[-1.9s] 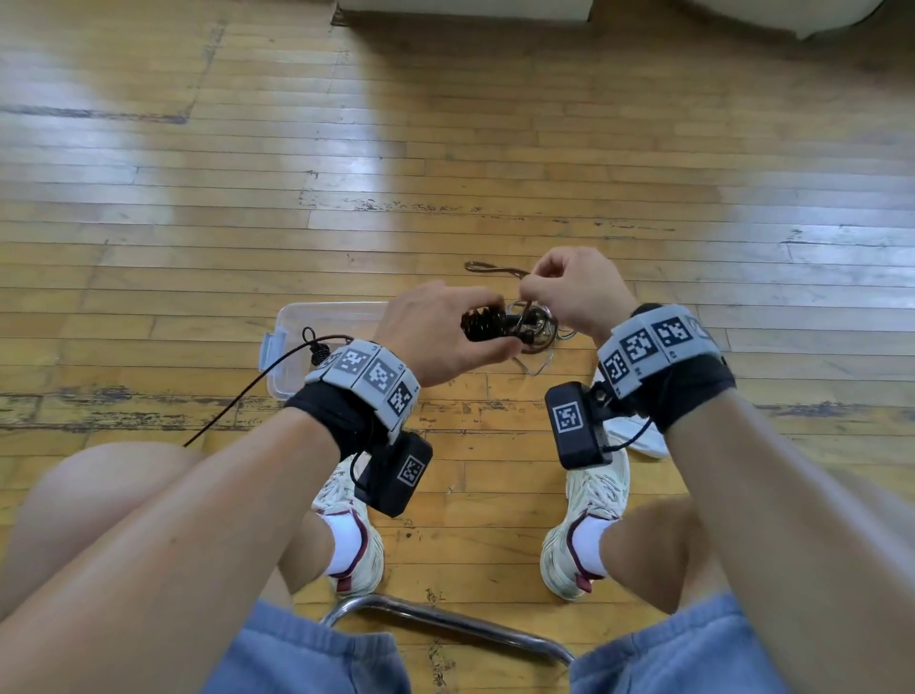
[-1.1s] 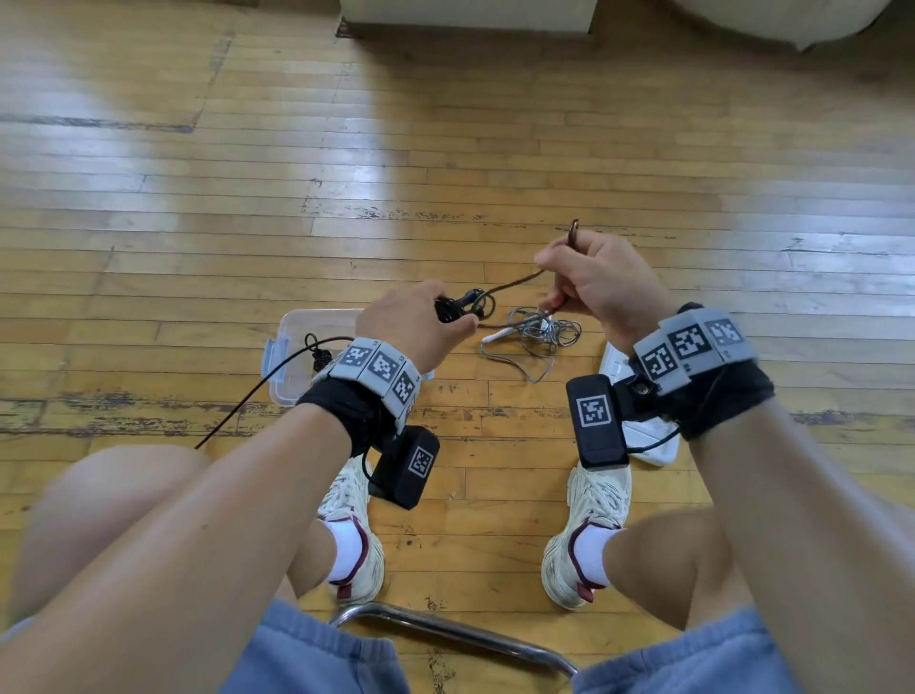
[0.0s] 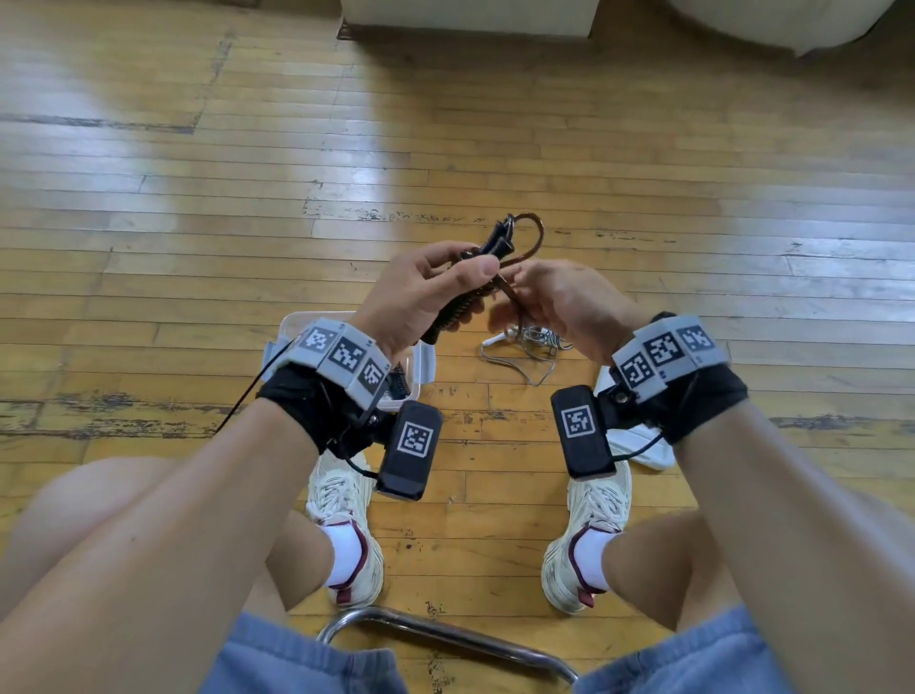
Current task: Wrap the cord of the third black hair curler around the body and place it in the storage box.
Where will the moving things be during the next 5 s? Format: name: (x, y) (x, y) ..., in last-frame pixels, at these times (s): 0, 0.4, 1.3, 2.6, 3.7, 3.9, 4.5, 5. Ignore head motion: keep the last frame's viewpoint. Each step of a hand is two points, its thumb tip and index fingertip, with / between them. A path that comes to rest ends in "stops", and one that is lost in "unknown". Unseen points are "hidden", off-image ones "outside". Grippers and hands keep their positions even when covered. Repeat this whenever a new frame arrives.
black hair curler with wrapped cord: (466, 289) (469, 272) (483, 360) (472, 275) (478, 269) (469, 267) (491, 283) (479, 279)
left hand: (494, 266)/(491, 267) (505, 278)/(485, 267) (524, 378)/(490, 363) (496, 275)/(488, 254) (500, 285)/(489, 248) (496, 281)/(485, 246) (508, 295)/(480, 241) (504, 289)/(485, 262)
right hand: (518, 272)/(485, 289) (493, 292)/(490, 311) (494, 366)/(498, 355) (505, 293)/(499, 303) (513, 268)/(503, 290) (508, 265)/(505, 289) (515, 243)/(506, 286) (510, 268)/(505, 288)

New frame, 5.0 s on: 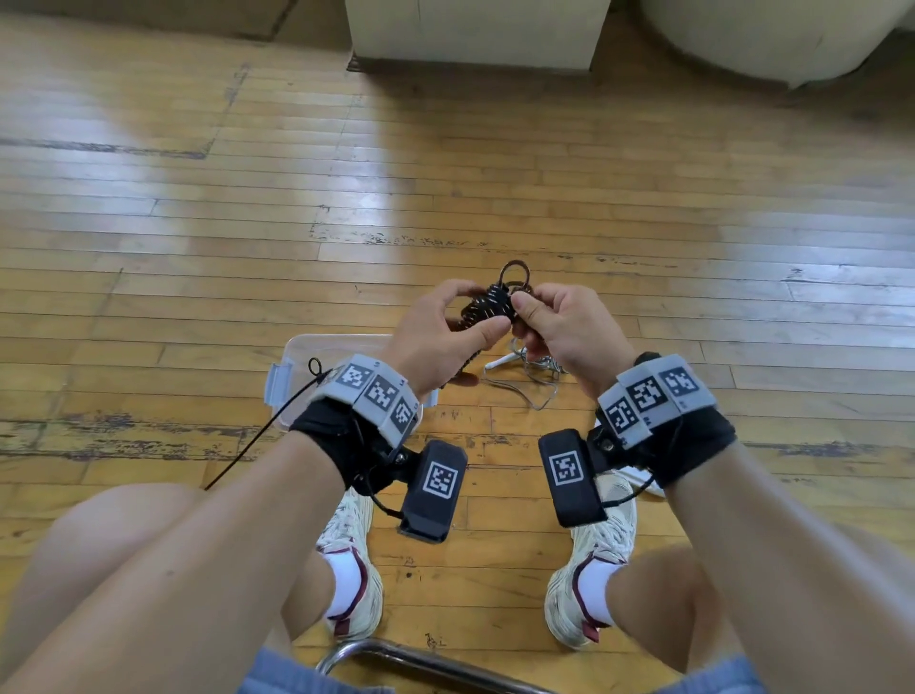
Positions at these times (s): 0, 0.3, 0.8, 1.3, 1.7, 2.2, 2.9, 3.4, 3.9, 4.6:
black hair curler with wrapped cord: (483, 309) (476, 324) (471, 305) (460, 333) (467, 341) (477, 346) (468, 336) (477, 349) (483, 343) (479, 342)
left hand: (508, 321)/(489, 293) (508, 325)/(476, 303) (485, 298)/(483, 291) (476, 275)/(482, 306) (478, 287)/(488, 307) (487, 284)/(502, 310) (465, 284)/(476, 296) (480, 294)/(488, 306) (481, 287)/(478, 283) (477, 291)/(485, 285)
right hand: (514, 299)/(508, 319) (511, 300)/(511, 311) (494, 312)/(493, 301) (498, 302)/(505, 317) (525, 278)/(514, 277) (515, 279)/(511, 263) (497, 282)/(488, 248) (491, 292)/(490, 259) (507, 279)/(501, 276) (499, 285)/(498, 287)

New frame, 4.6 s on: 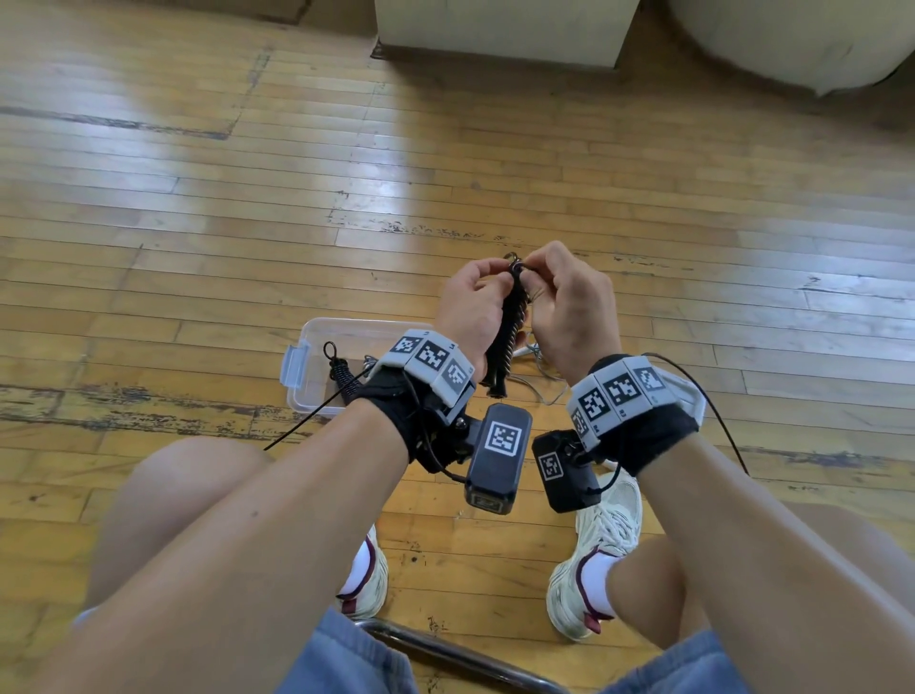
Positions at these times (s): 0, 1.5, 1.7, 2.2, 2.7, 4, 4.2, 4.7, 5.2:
black hair curler with wrapped cord: (505, 329) (497, 328) (499, 329) (498, 330) (498, 327) (501, 348) (511, 312) (513, 306) (514, 335)
left hand: (506, 279)/(513, 274) (508, 275)/(509, 272) (509, 273)/(511, 272) (497, 275)/(502, 276) (498, 279)/(499, 269) (516, 309)/(522, 297) (531, 319)/(529, 300) (534, 315)/(513, 290) (517, 343)/(512, 308)
right hand: (529, 274)/(527, 276) (529, 280)/(526, 262) (534, 272)/(524, 251) (522, 273)/(518, 267) (516, 275)/(509, 273) (529, 311)/(533, 298) (528, 309)/(546, 297) (526, 312)/(532, 278) (514, 321)/(521, 324)

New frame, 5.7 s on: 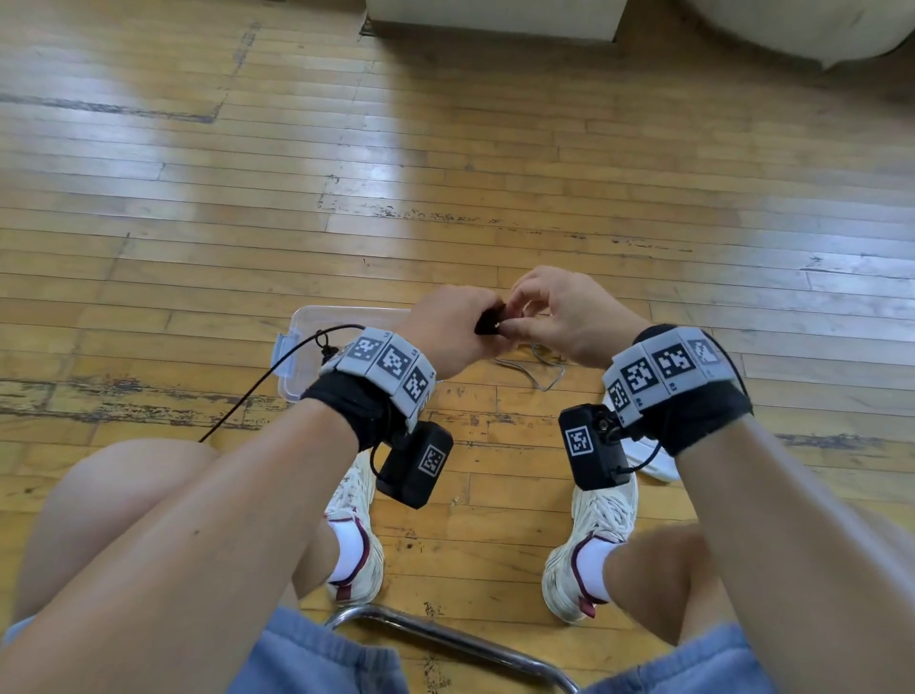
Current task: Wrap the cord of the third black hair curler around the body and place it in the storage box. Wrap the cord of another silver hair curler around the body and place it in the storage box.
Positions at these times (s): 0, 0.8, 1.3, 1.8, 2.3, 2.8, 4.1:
black hair curler with wrapped cord: (489, 322) (493, 359) (442, 312) (401, 318) (375, 330) (399, 361) (405, 349)
left hand: (517, 342)/(504, 335) (503, 373)/(497, 356) (462, 314)/(455, 293) (374, 284)/(368, 270) (318, 318)/(317, 305) (336, 370)/(332, 370) (495, 356)/(503, 345)
right hand: (498, 329)/(508, 328) (497, 321)/(507, 327) (466, 297)/(465, 266) (377, 326)/(382, 310) (362, 351)/(372, 335) (389, 394)/(373, 380) (528, 378)/(526, 366)

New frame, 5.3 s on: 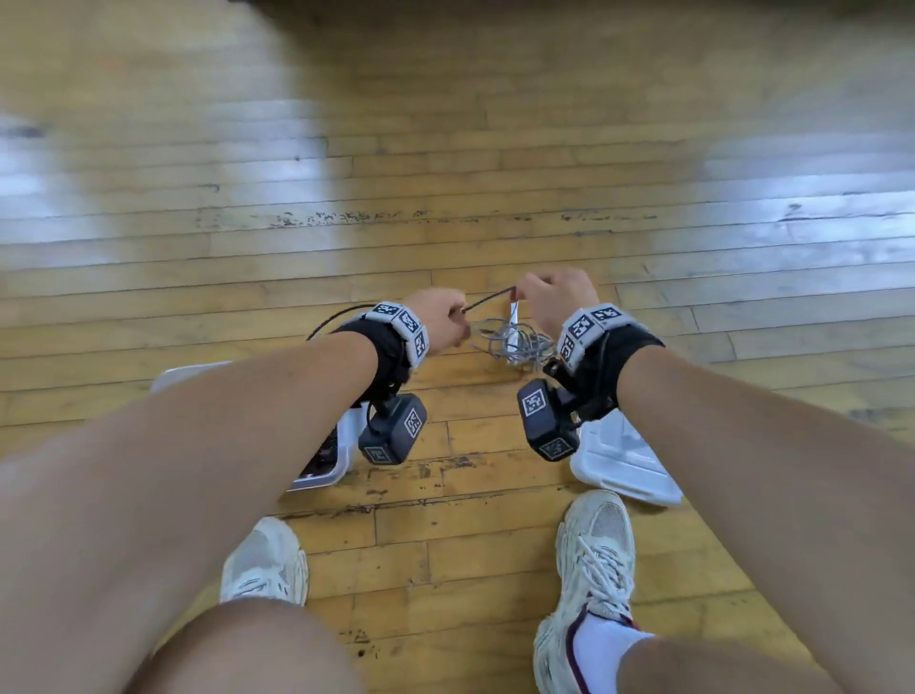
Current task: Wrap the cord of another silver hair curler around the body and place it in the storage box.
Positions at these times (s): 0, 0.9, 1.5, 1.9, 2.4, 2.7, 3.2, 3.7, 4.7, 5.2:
silver hair curler with gray cord: (503, 326) (238, 265) (348, 366) (185, 216) (323, 316) (273, 271) (295, 297) (371, 286) (219, 262) (223, 242)
left hand: (470, 320)/(457, 329) (159, 251)/(168, 291) (369, 372)/(371, 417) (125, 143)/(150, 187) (337, 344)/(346, 367) (269, 242)/(290, 271) (321, 293)/(330, 287) (376, 316)/(374, 313) (151, 190)/(168, 213) (138, 148)/(143, 165)
right hand: (527, 283)/(513, 300) (462, 367)/(448, 379) (409, 193)/(373, 201) (296, 379)/(298, 403) (373, 176)/(331, 198) (304, 296)/(288, 331) (372, 278)/(377, 321) (390, 179)/(377, 213) (384, 274)/(394, 271) (272, 347)/(276, 341)

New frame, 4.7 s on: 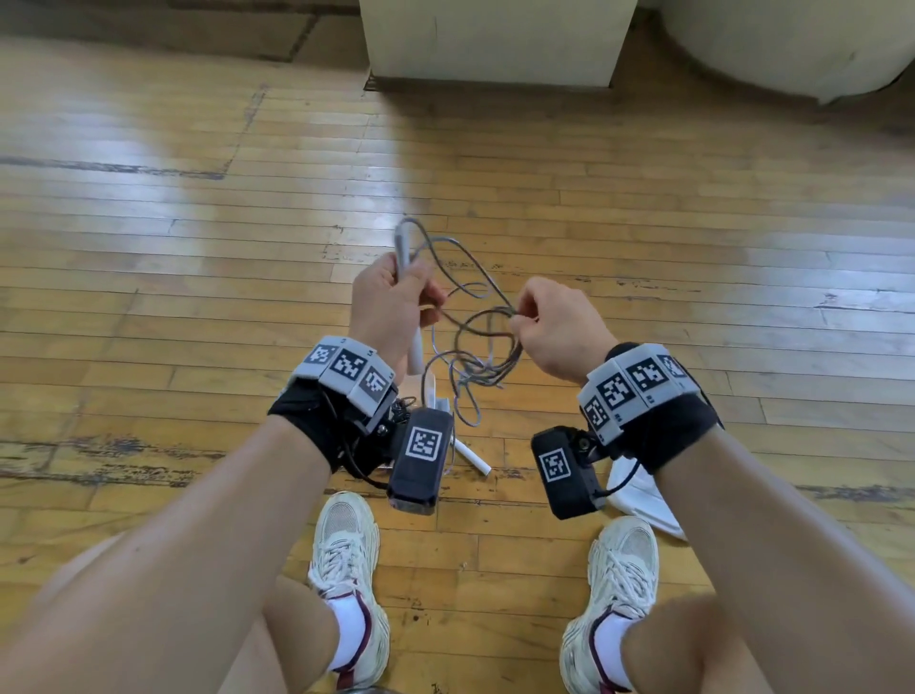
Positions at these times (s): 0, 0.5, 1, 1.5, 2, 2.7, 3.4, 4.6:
silver hair curler with gray cord: (409, 296) (419, 285) (462, 296) (384, 279) (474, 322) (382, 293) (350, 284) (471, 313)
left hand: (416, 260)/(425, 273) (422, 242)/(430, 252) (487, 300)/(488, 308) (392, 236)/(399, 247) (494, 341)/(497, 344) (397, 251)/(404, 259) (355, 243)/(364, 250) (498, 322)/(498, 331)
right hand: (519, 316)/(524, 315) (457, 349)/(453, 347) (530, 224)/(510, 246) (483, 347)/(488, 367) (533, 220)/(513, 244) (481, 299)/(475, 303) (562, 277)/(559, 304) (514, 243)/(497, 249)

